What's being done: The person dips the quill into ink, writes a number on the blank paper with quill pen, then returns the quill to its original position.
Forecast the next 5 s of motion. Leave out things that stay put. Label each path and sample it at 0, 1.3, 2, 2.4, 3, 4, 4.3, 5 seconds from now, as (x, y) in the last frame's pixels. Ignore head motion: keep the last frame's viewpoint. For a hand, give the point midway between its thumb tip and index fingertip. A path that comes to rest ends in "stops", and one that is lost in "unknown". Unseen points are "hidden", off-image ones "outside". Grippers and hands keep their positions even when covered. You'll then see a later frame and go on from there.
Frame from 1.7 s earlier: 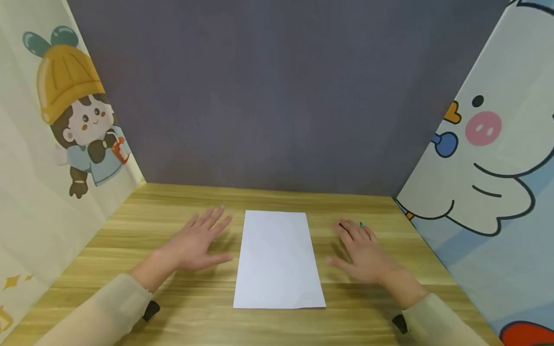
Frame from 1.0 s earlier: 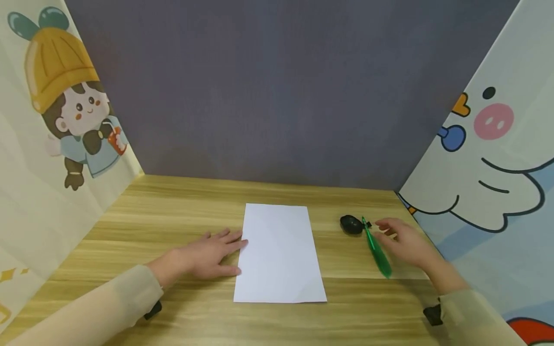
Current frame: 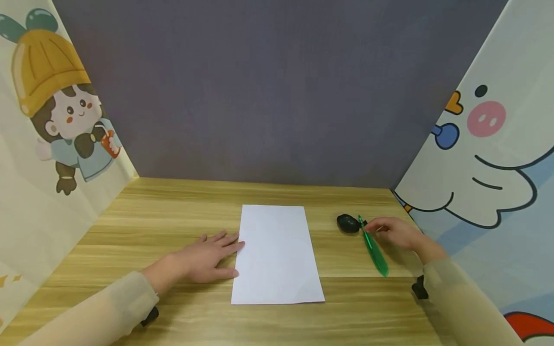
green quill pen: (373, 247) (372, 247) (369, 243) (371, 234) (380, 218) (386, 196) (388, 195) (380, 198)
right hand: (374, 233) (369, 238) (372, 235) (372, 225) (372, 219) (373, 207) (372, 206) (368, 209)

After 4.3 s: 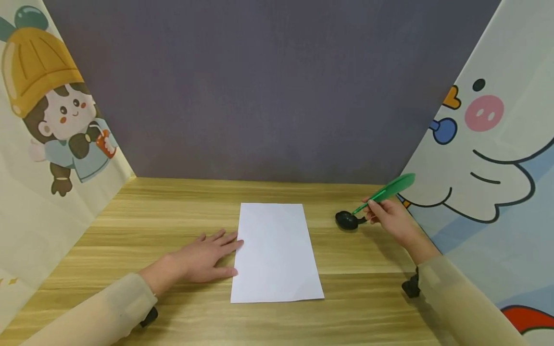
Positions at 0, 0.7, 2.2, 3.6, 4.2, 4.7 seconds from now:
green quill pen: (385, 193) (381, 197) (378, 200) (339, 197) (316, 192) (304, 191)
right hand: (370, 203) (367, 206) (364, 209) (325, 206) (303, 198) (291, 198)

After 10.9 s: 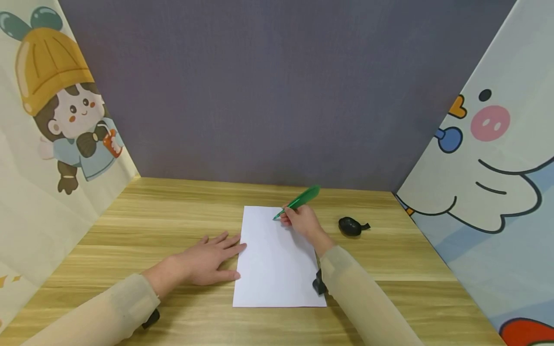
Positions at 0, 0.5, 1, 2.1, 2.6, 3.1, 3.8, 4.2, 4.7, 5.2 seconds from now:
green quill pen: (297, 202) (297, 203) (295, 204) (291, 207) (291, 208) (290, 210) (289, 212) (288, 213) stops
right hand: (286, 210) (285, 211) (283, 212) (280, 217) (278, 219) (277, 220) (277, 222) (276, 224) (275, 227) (275, 229)

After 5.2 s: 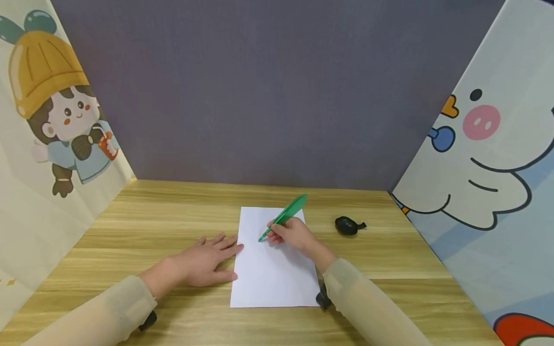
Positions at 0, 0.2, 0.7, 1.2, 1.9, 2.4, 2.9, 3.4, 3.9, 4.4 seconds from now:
green quill pen: (284, 216) (284, 217) (284, 219) (285, 222) (287, 224) (288, 226) (290, 227) (292, 228) (295, 230) (299, 231)
right hand: (272, 229) (272, 230) (272, 233) (273, 235) (275, 239) (277, 240) (278, 242) (280, 244) (284, 246) (288, 247)

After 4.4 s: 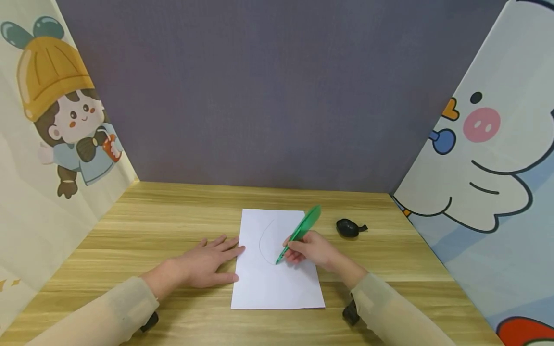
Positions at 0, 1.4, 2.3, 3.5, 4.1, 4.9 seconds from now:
green quill pen: (299, 233) (309, 230) (313, 226) (314, 221) (314, 218) (312, 216)
right hand: (289, 249) (299, 245) (303, 241) (304, 234) (303, 230) (301, 227)

